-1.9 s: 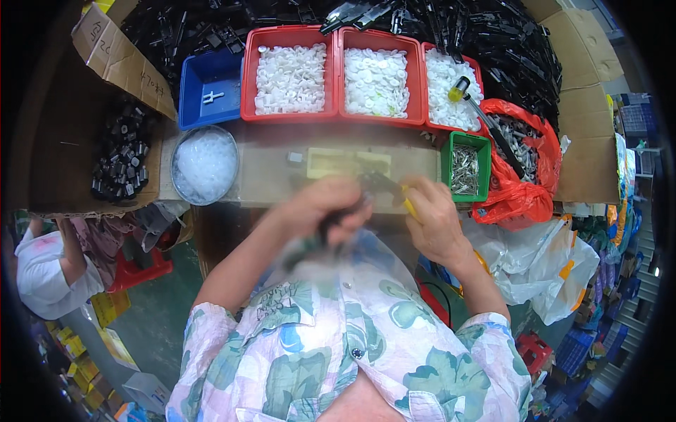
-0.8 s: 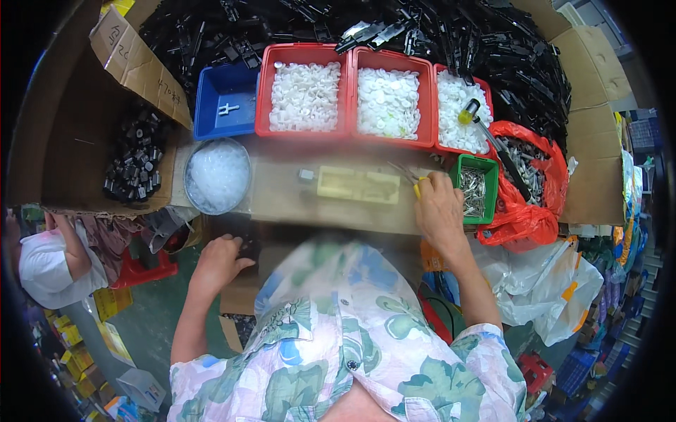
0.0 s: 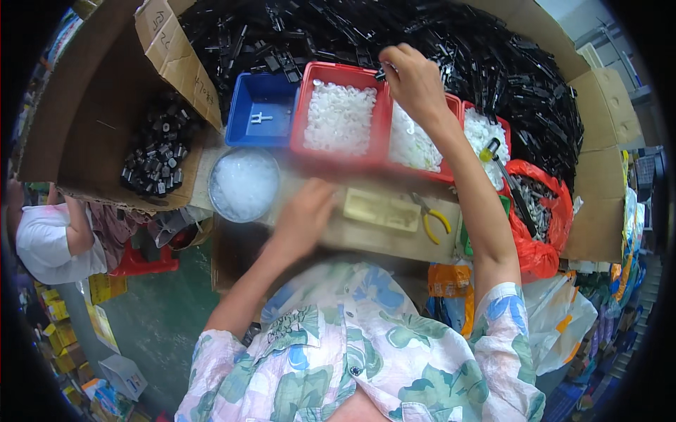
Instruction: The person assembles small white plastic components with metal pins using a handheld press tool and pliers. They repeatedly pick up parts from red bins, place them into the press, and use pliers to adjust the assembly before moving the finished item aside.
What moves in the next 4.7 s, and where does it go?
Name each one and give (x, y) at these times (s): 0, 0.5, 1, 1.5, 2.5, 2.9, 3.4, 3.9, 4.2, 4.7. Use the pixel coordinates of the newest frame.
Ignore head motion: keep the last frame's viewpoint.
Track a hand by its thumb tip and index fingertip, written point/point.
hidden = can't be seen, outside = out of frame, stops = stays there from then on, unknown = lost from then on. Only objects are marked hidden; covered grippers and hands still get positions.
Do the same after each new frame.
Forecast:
long black plastic housing base: hidden (321, 10) (380, 113) (394, 211) (377, 207) (382, 209) stops
small silver motor: (333, 193) (331, 190) (330, 190) hidden hidden hidden hidden (353, 204) stops
left hand: (333, 201)/(333, 189) (333, 197)/(332, 183) (331, 192)/(330, 180) (334, 190)/(335, 177) (353, 200)/(357, 185) (353, 206)/(354, 198) (346, 212)/(350, 201) (351, 142)/(349, 137) (355, 141)/(351, 135) (361, 138)/(358, 133)
right hand: (388, 65)/(387, 62) (330, 29)/(337, 21) (398, 129)/(404, 124) (409, 222)/(410, 221) (403, 217)/(399, 212) (411, 226)/(409, 219) (477, 226)/(480, 218) (480, 230)/(481, 227) (481, 229)/(483, 226) (476, 224)/(479, 221)

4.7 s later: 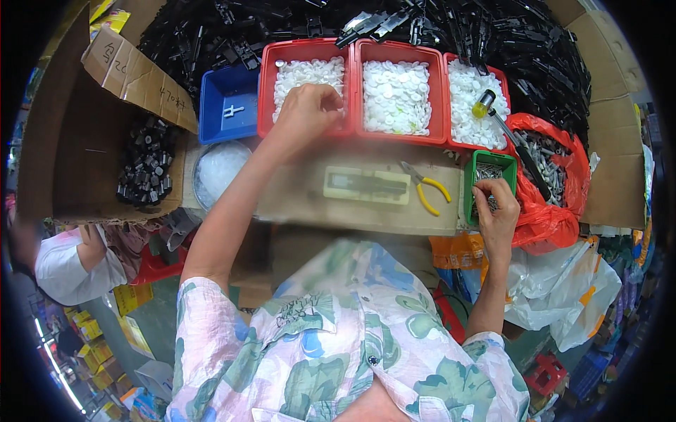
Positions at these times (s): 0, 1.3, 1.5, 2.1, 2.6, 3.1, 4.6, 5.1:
small white plastic gear: (340, 111) (384, 183) (386, 184) (386, 189) (377, 199) (362, 182) (353, 178) (356, 179)
left hand: (337, 111)/(335, 106) (376, 186)/(377, 176) (378, 188)/(378, 177) (377, 195)/(376, 184) (377, 208)/(378, 187) (344, 196)/(349, 179) (351, 197)/(355, 186) (354, 199)/(357, 183)
right hand: (479, 190)/(482, 186) (402, 188)/(400, 181) (403, 192)/(401, 185) (400, 195)/(399, 188) (388, 202)/(388, 195) (372, 182)/(373, 176) (367, 182)/(367, 176) (559, 318)/(578, 289)

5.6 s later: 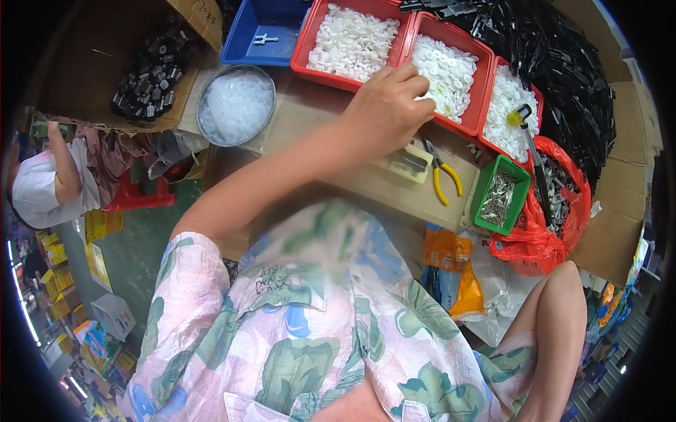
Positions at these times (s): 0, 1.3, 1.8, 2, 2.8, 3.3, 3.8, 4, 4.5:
flat white plastic gear: hidden (437, 107) (432, 125) (430, 132) (422, 163) (422, 167) (412, 167) (396, 158) hidden
left hand: (425, 116)/(424, 108) (434, 111)/(432, 103) (420, 158)/(420, 151) (418, 168)/(418, 161) (407, 168)/(413, 157) (409, 167)/(417, 161) (396, 171)/(405, 163) (375, 162)/(384, 155) (360, 168)/(375, 157)

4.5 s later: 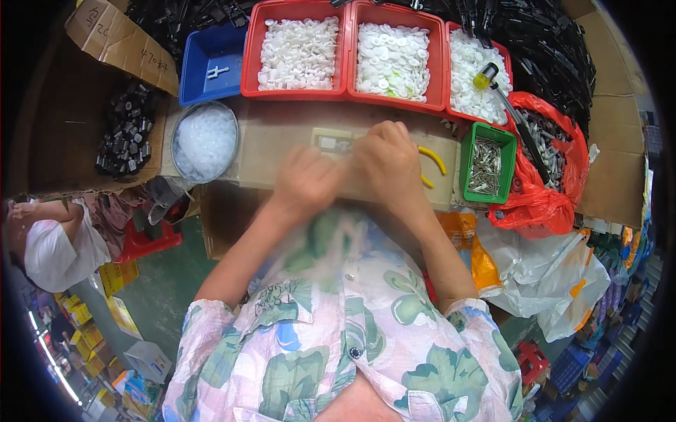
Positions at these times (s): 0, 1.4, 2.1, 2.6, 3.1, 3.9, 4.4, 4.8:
round white plastic gear: hidden hidden hidden (444, 119) (439, 120) (429, 143) (415, 147) (393, 141)
left hand: (337, 173)/(348, 159) (422, 125)/(424, 118) (457, 98)/(456, 91) (439, 118)/(437, 114) (434, 120)/(433, 113) (419, 133)/(418, 141) (404, 136)/(407, 141) (393, 157)/(395, 130)
right hand: (360, 153)/(363, 148) (477, 168)/(480, 166) (485, 156)/(488, 150) (454, 137)/(458, 127) (449, 138)/(453, 130) (440, 147)/(444, 134) (424, 154)/(429, 144) (405, 151)/(408, 141)

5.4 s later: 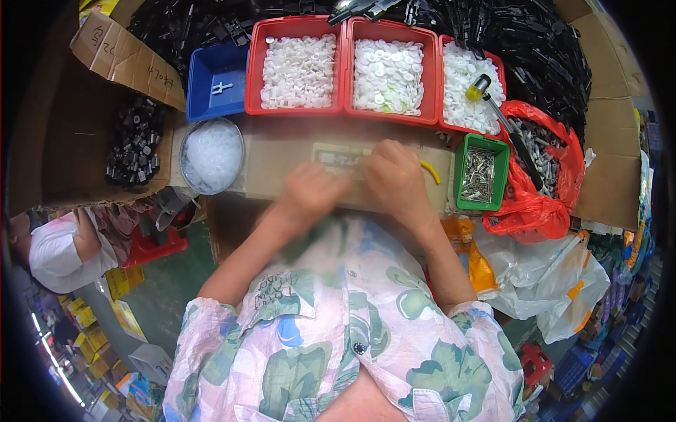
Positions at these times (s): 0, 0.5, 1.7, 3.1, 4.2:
left hand: (342, 188)/(349, 175) (343, 185)/(356, 172) (302, 146)/(304, 135) (210, 132)/(209, 125) (223, 188)/(225, 178)
right hand: (366, 170)/(368, 165) (365, 168)/(366, 161) (535, 149)/(538, 143) (544, 143)/(545, 139) (462, 124)/(463, 114)

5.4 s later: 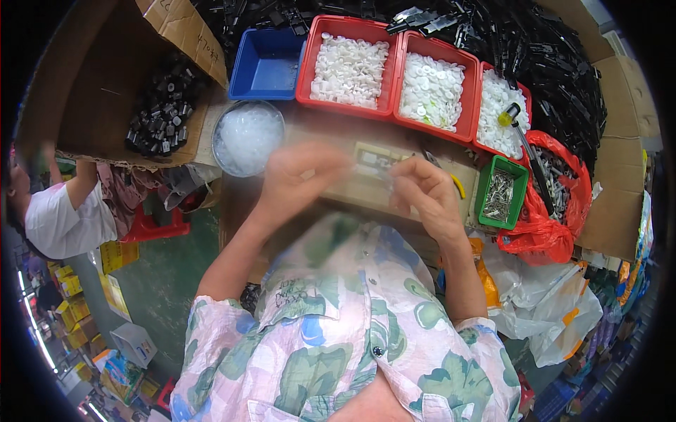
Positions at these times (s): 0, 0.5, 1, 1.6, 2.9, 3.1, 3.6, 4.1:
white forked plastic piece: (351, 169) (383, 174) (391, 178) (399, 166) hidden hidden hidden hidden
small metal spring: (388, 176) (397, 181) (406, 183) (413, 169) hidden hidden hidden hidden
long black plastic housing cover: hidden hidden hidden hidden (463, 22) (472, 34) (541, 68) (423, 142)
glossy black plastic housing piece: hidden (440, 23) (440, 23) (440, 23) (440, 23) (454, 23) (465, 83) (465, 83)
left hand: (340, 173)/(345, 163) (368, 177)/(371, 167) (376, 185)/(382, 167) (383, 173)/(393, 155) (391, 173)/(396, 162) (391, 170)/(395, 160) (395, 161)/(402, 147) (375, 121)/(378, 122)
right hand: (395, 178)/(386, 176) (402, 187)/(400, 180) (417, 183)/(413, 182) (421, 168)/(421, 172) (450, 45)/(463, 42) (470, 46)/(479, 49) (547, 95)/(543, 97) (456, 167)/(458, 170)

